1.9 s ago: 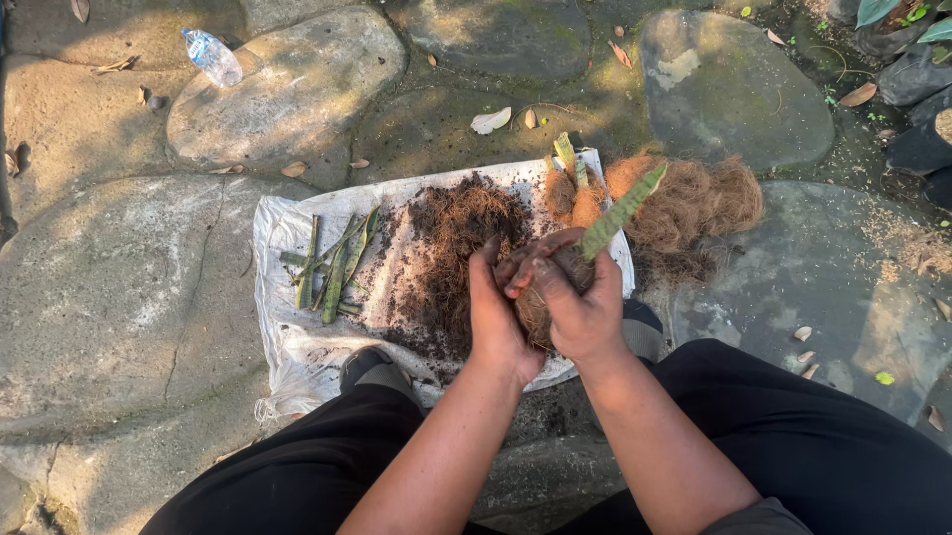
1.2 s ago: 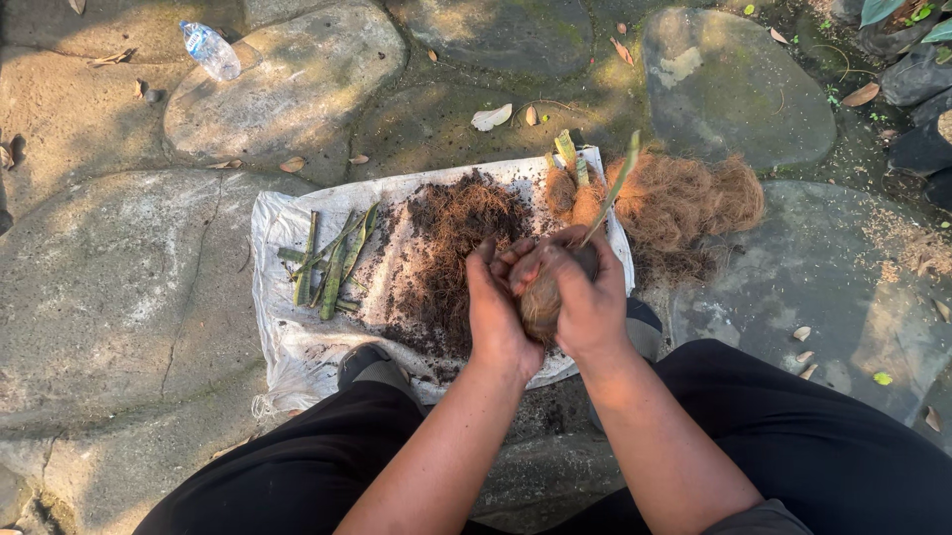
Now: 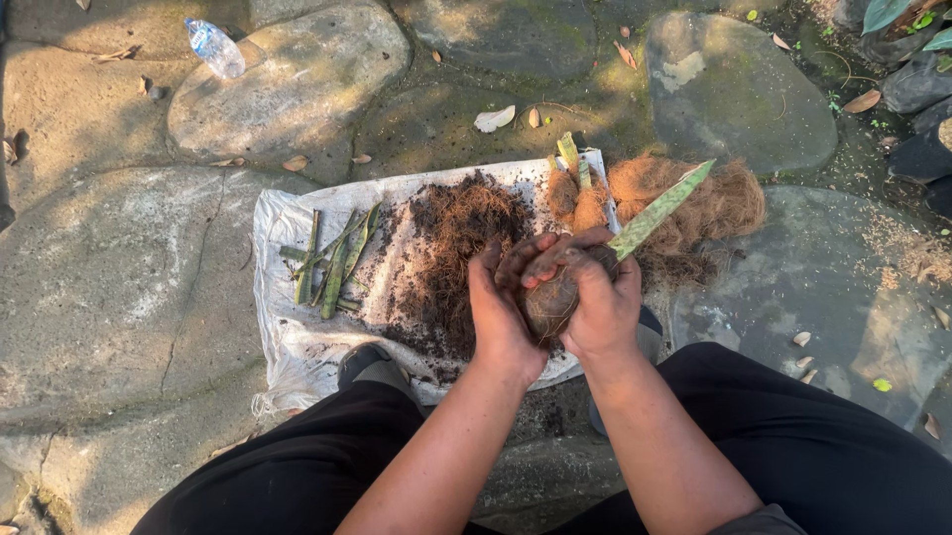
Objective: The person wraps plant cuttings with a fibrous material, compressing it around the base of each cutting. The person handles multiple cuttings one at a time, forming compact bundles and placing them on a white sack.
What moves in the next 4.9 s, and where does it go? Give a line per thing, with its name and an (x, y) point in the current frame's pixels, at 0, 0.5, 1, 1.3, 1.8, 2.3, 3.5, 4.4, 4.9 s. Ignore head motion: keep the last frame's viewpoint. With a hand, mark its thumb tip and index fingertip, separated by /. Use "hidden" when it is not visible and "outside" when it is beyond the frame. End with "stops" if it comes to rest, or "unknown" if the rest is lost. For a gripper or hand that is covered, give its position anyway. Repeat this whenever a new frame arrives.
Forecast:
soil and fiber ball with green leaf cutting: (559, 291) (553, 273) (545, 270) (548, 267) (552, 265) (549, 264) (558, 275) (561, 291) (543, 273)
left hand: (479, 246)/(542, 234) (472, 243)/(528, 224) (464, 249)/(515, 238) (466, 244)/(517, 226) (477, 247)/(519, 227) (480, 250)/(517, 234) (481, 254)/(526, 235) (490, 249)/(546, 233) (453, 237)/(513, 200)
right hand: (568, 249)/(565, 245) (532, 270)/(556, 224) (517, 304)/(557, 201) (530, 274)/(563, 196) (518, 278)/(550, 208) (515, 299)/(546, 210) (580, 269)/(559, 235) (562, 266)/(560, 258) (578, 240)/(553, 226)

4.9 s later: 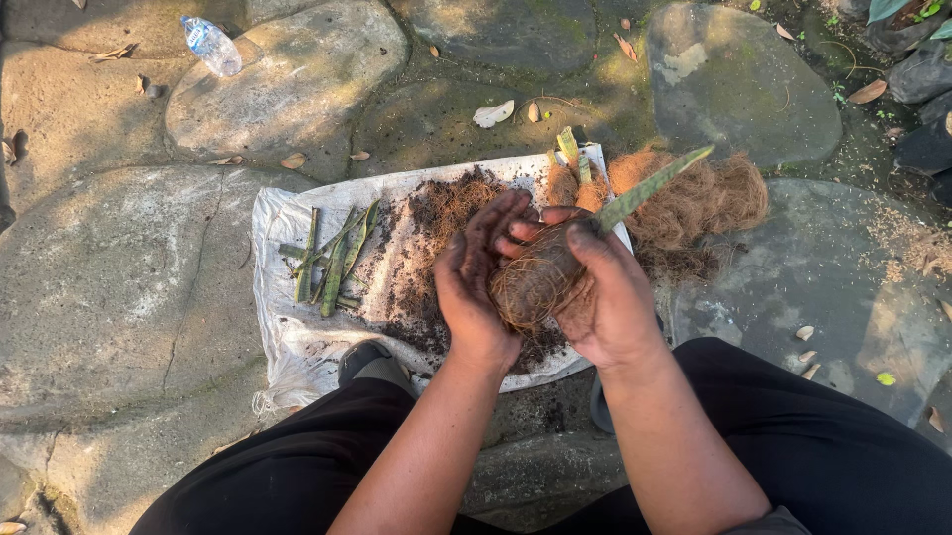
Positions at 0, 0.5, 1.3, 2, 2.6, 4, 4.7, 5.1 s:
soil and fiber ball with green leaf cutting: (546, 272) (599, 283) (549, 290) (551, 266) (559, 280) (554, 296) (562, 288) (563, 278)
left hand: (454, 237)/(515, 198) (520, 267)/(532, 199) (460, 242)/(501, 214) (473, 226)/(515, 205) (467, 243)/(532, 231) (473, 244)/(498, 221) (489, 239)/(523, 224) (488, 233)/(517, 214)
right hand: (581, 239)/(556, 225) (605, 242)/(597, 231) (535, 269)/(540, 262) (582, 238)/(564, 217) (587, 248)/(569, 244) (549, 280)/(551, 272) (557, 269)/(555, 259) (586, 248)/(574, 248)

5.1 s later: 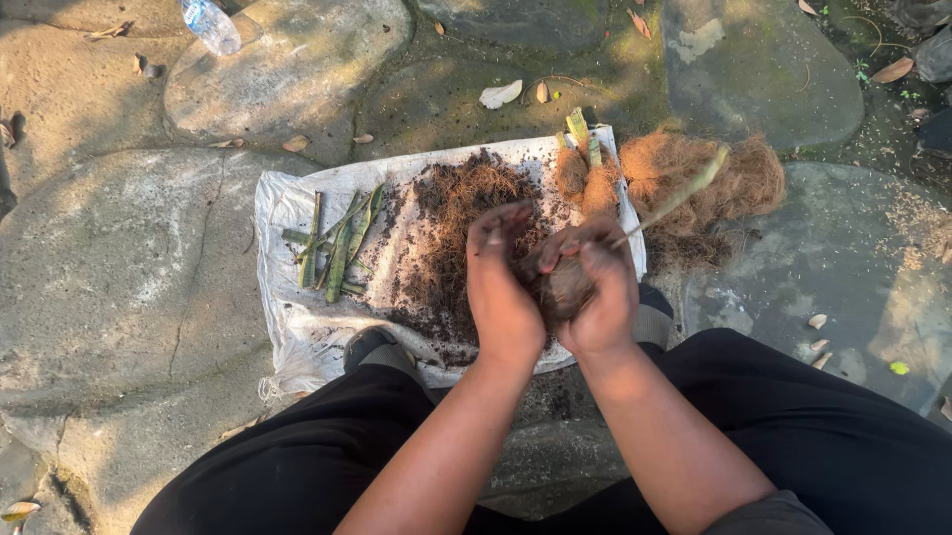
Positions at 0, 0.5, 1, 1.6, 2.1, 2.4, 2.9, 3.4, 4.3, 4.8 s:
soil and fiber ball with green leaf cutting: (568, 278) (572, 267) (573, 266) (572, 276) (557, 266) (574, 271) (578, 292) (574, 273) (547, 252) (562, 237)
left hand: (491, 231)/(522, 210) (490, 228)/(548, 213) (511, 256)/(530, 198) (521, 279)/(526, 220) (475, 248)/(514, 209) (509, 254)/(536, 217) (492, 242)/(536, 207) (535, 286)/(528, 219) (559, 259)/(550, 231) (524, 265)/(526, 208)
right hand: (593, 247)/(580, 247) (638, 219)/(594, 219) (575, 236)/(574, 231) (558, 243)/(568, 232) (563, 247)/(561, 227) (557, 250)/(578, 234) (567, 290)/(569, 272) (542, 256)/(552, 246) (597, 230)/(596, 205) (535, 242)/(540, 219)

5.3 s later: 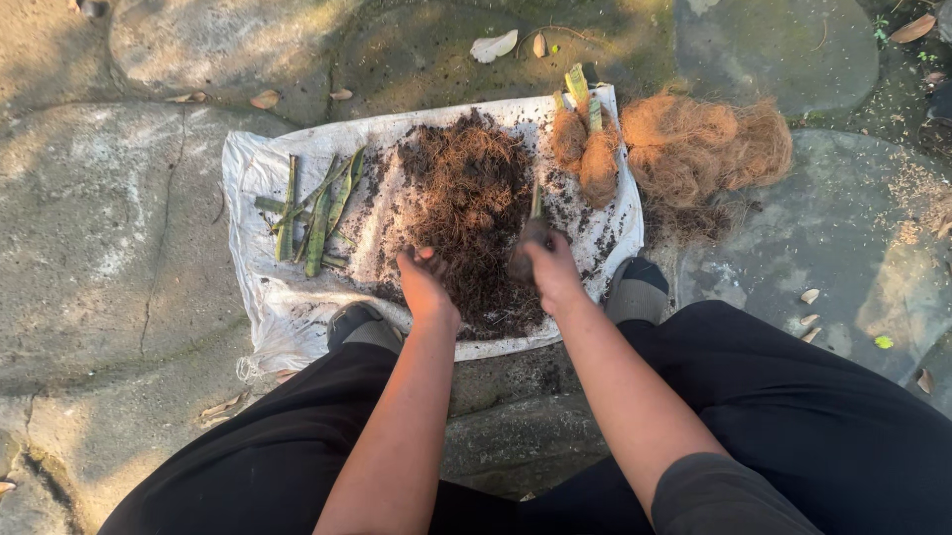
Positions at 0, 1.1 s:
soil and fiber ball with green leaf cutting: (533, 245) (505, 295)
left hand: (407, 248)/(427, 245) (484, 279)/(510, 289)
right hand: (523, 241)/(542, 227) (700, 176)/(714, 173)

